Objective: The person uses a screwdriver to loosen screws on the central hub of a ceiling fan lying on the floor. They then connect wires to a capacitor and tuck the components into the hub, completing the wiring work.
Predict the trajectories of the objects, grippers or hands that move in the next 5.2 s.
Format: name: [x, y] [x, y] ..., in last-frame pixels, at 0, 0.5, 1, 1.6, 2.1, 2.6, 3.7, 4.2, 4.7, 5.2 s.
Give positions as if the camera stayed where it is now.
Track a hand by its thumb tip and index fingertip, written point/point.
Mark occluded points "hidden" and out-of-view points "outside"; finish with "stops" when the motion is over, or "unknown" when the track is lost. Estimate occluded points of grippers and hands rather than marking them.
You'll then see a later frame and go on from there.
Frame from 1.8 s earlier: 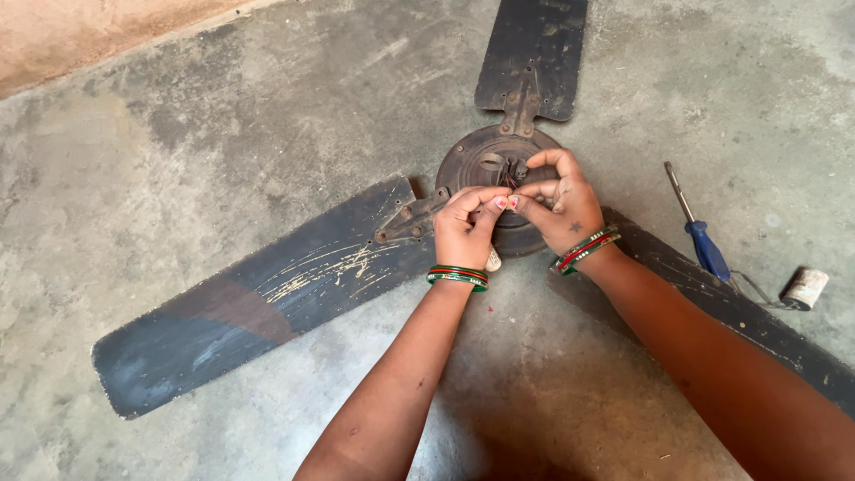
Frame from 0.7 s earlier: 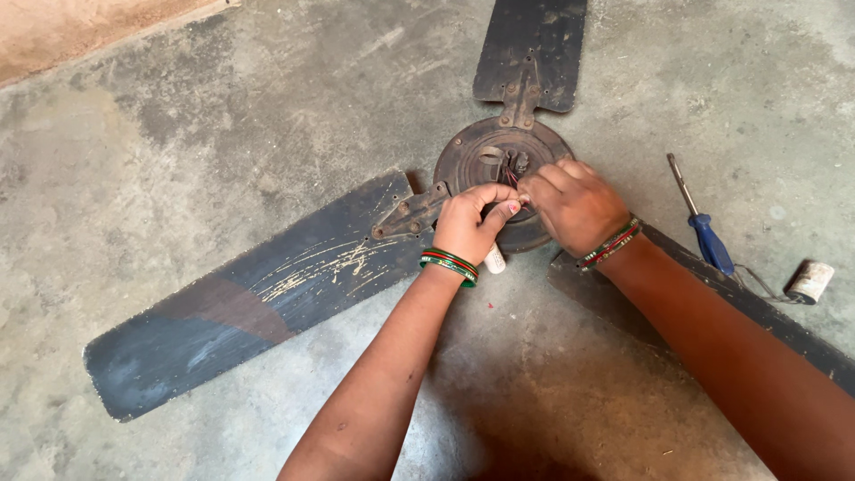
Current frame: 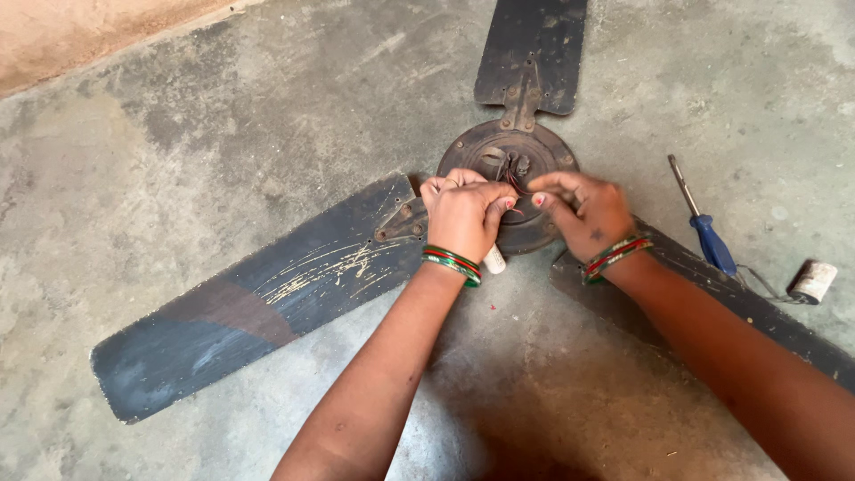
clean white capacitor with white leads: [493, 259] [493, 255] [487, 252] [495, 253] [495, 242] [493, 243] [484, 242] [483, 256] [481, 247] [479, 248]
left hand: [509, 202]/[511, 201] [513, 202]/[512, 198] [501, 195]/[505, 197] [511, 200]/[511, 193] [501, 180]/[505, 178] [511, 191]/[509, 179] [508, 197]/[509, 187] [512, 204]/[502, 195] [502, 195]/[501, 186] [503, 201]/[497, 179]
right hand: [538, 197]/[535, 190] [531, 193]/[532, 189] [531, 191]/[527, 182] [523, 193]/[526, 188] [538, 180]/[535, 169] [532, 182]/[532, 172] [538, 201]/[523, 185] [527, 203]/[519, 210] [536, 194]/[529, 178] [527, 201]/[522, 191]

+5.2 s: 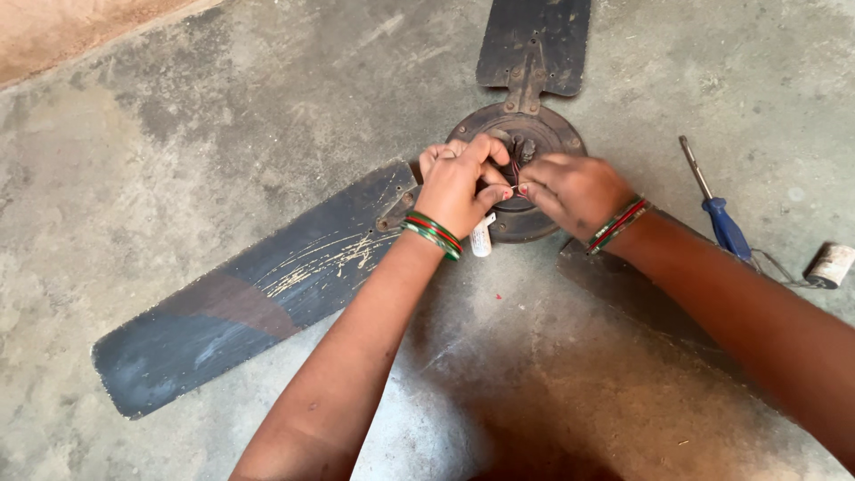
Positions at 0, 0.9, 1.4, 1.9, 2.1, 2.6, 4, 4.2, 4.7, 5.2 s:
clean white capacitor with white leads: [481, 238] [488, 240] [493, 238] [498, 236] [492, 243] [493, 239] hidden hidden [490, 255] [492, 271]
left hand: [506, 190]/[500, 168] [509, 190]/[513, 184] [510, 187]/[503, 187] [511, 183]/[511, 177] [510, 195]/[514, 189] [511, 191]/[511, 184] [519, 201]/[521, 188] [510, 200]/[512, 186] [479, 199]/[473, 184] [475, 216]/[460, 197]
right hand: [530, 190]/[525, 180] [532, 194]/[516, 176] [530, 190]/[522, 196] [549, 189]/[531, 172] [537, 196]/[518, 177] [529, 190]/[525, 200] [540, 206]/[534, 210] [534, 206]/[525, 208] [533, 238]/[535, 206] [535, 221]/[541, 195]

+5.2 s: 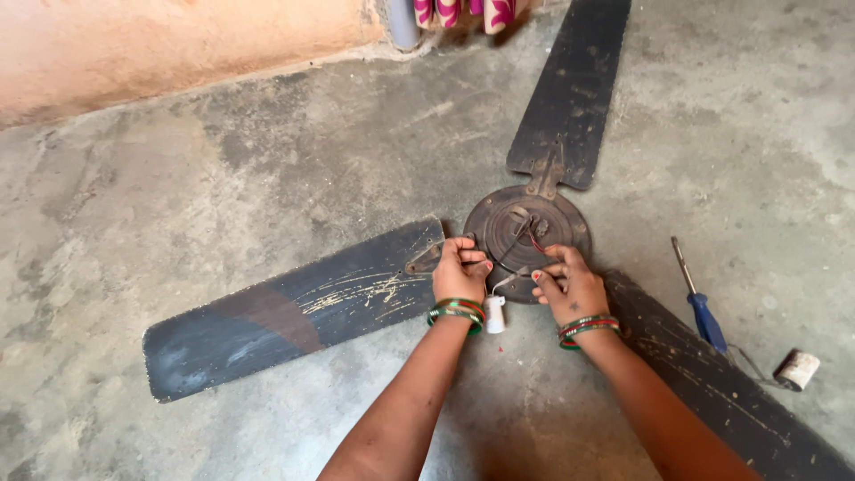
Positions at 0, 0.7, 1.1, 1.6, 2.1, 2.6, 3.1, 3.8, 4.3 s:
clean white capacitor with white leads: [494, 314] hidden hidden [529, 313] [537, 295] [543, 286] stops
red and black fan motor wires: [530, 237] [536, 240] [536, 243] [536, 237] [543, 229] [549, 219] [544, 212] [547, 216] [548, 224]
left hand: [485, 262]/[475, 244] [537, 290]/[533, 291] [517, 279]/[515, 278] [524, 266]/[525, 260] [537, 249]/[539, 245] [550, 232]/[549, 227] [551, 231]/[552, 223] [547, 234]/[537, 213] [548, 238]/[537, 215]
right hand: [538, 274]/[546, 253] [564, 263]/[564, 254] [548, 270]/[546, 252] [558, 257]/[553, 244] [554, 249]/[562, 237] [565, 234]/[565, 224] [559, 236]/[558, 232] [565, 232]/[566, 226] [565, 240]/[564, 226]

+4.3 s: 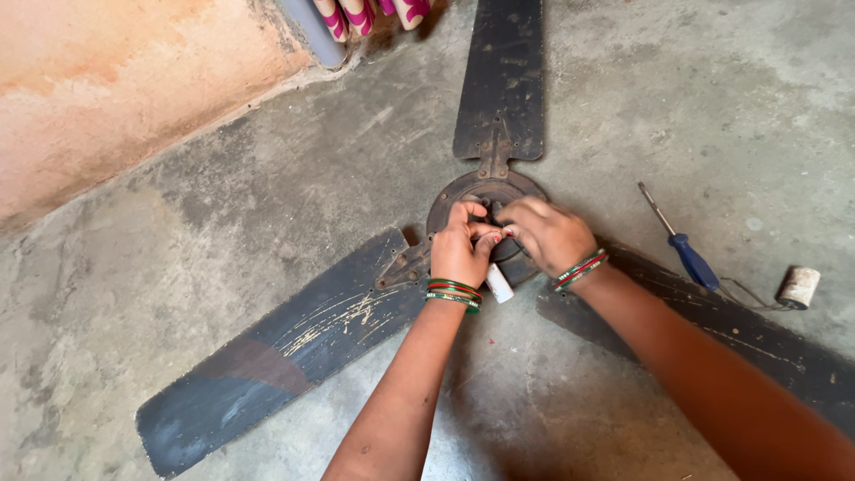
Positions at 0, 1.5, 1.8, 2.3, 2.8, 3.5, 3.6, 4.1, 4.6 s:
clean white capacitor with white leads: [498, 282] [495, 300] [502, 300] [493, 294] stops
red and black fan motor wires: [492, 218] [513, 249] [515, 247] [495, 235] [501, 238] [490, 228] [491, 229] [492, 221] [489, 228]
left hand: [496, 232]/[479, 212] [506, 246]/[499, 224] [504, 246]/[501, 231] [497, 246]/[484, 210] [492, 241]/[483, 222] [490, 242]/[476, 208] [490, 246]/[477, 209] [489, 238]/[490, 234] [492, 247]/[481, 209]
right hand: [511, 230]/[506, 217] [528, 241]/[530, 246] [531, 241]/[523, 249] [516, 255]/[506, 242] [518, 239]/[518, 239] [513, 250]/[504, 233] [515, 249]/[504, 234] [514, 240]/[512, 248] [516, 255]/[497, 243]

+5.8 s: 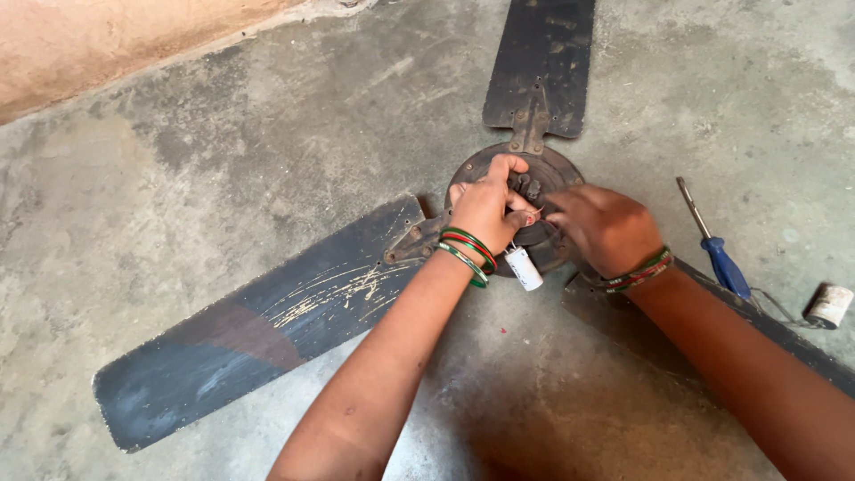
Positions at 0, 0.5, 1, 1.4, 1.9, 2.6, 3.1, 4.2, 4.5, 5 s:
clean white capacitor with white leads: [524, 269] [527, 267] [540, 270] [544, 273] [541, 265] [522, 261] hidden [531, 246] [531, 246] [525, 251]
stained old capacitor with dark leads: [830, 305] [830, 305] [830, 305] [830, 305] [830, 305] [830, 305] [830, 305] [709, 238] [594, 281] [592, 316]
red and black fan motor wires: [533, 202] [531, 210] [535, 199] [533, 199] [541, 217] [520, 194] hidden [524, 198] stops
left hand: [527, 214]/[521, 166] [522, 213]/[524, 196] [531, 217]/[511, 162] [532, 227]/[531, 155] [538, 213]/[536, 187] [500, 214]/[501, 189] [538, 242]/[561, 216] [660, 257]/[646, 247] [552, 261]/[560, 267] [499, 265]/[492, 259]
right hand: [553, 221]/[556, 203] [541, 220]/[535, 229] [566, 215]/[558, 206] [563, 224]/[554, 215] [560, 226]/[556, 231] [564, 215]/[551, 221] [605, 228]/[602, 225] [671, 269]/[683, 241] [578, 295]/[580, 264] [528, 272]/[536, 262]

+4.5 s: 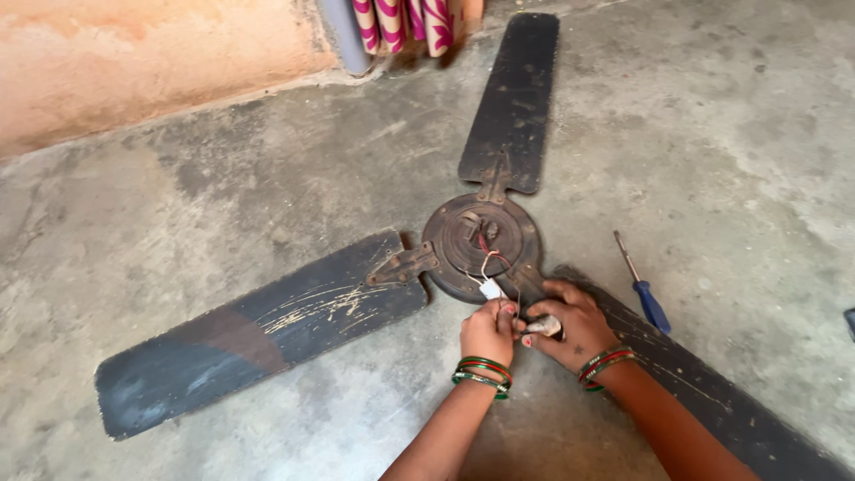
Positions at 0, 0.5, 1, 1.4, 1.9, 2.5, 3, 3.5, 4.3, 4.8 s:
clean white capacitor with white leads: [492, 291] [488, 297] [447, 298] [434, 226] [464, 228] [470, 234] [465, 230] [474, 225] stops
stained old capacitor with dark leads: [544, 326] [538, 353] [532, 381] stops
left hand: [510, 307]/[517, 313] [464, 307]/[458, 301] [444, 299]/[447, 302] [428, 229]/[410, 225] [466, 237]/[462, 222] [459, 249]/[474, 226] [464, 247]/[472, 220] [480, 246]/[466, 222] [467, 272]/[461, 240] [520, 365]/[513, 348]
right hand: [531, 338]/[533, 311] [490, 316]/[498, 308] [479, 315]/[479, 305] [471, 302]/[464, 260] [506, 261]/[504, 254] [511, 238]/[492, 225] [514, 231]/[490, 224] [506, 225]/[492, 219] [540, 245]/[537, 236] [558, 322]/[555, 307]

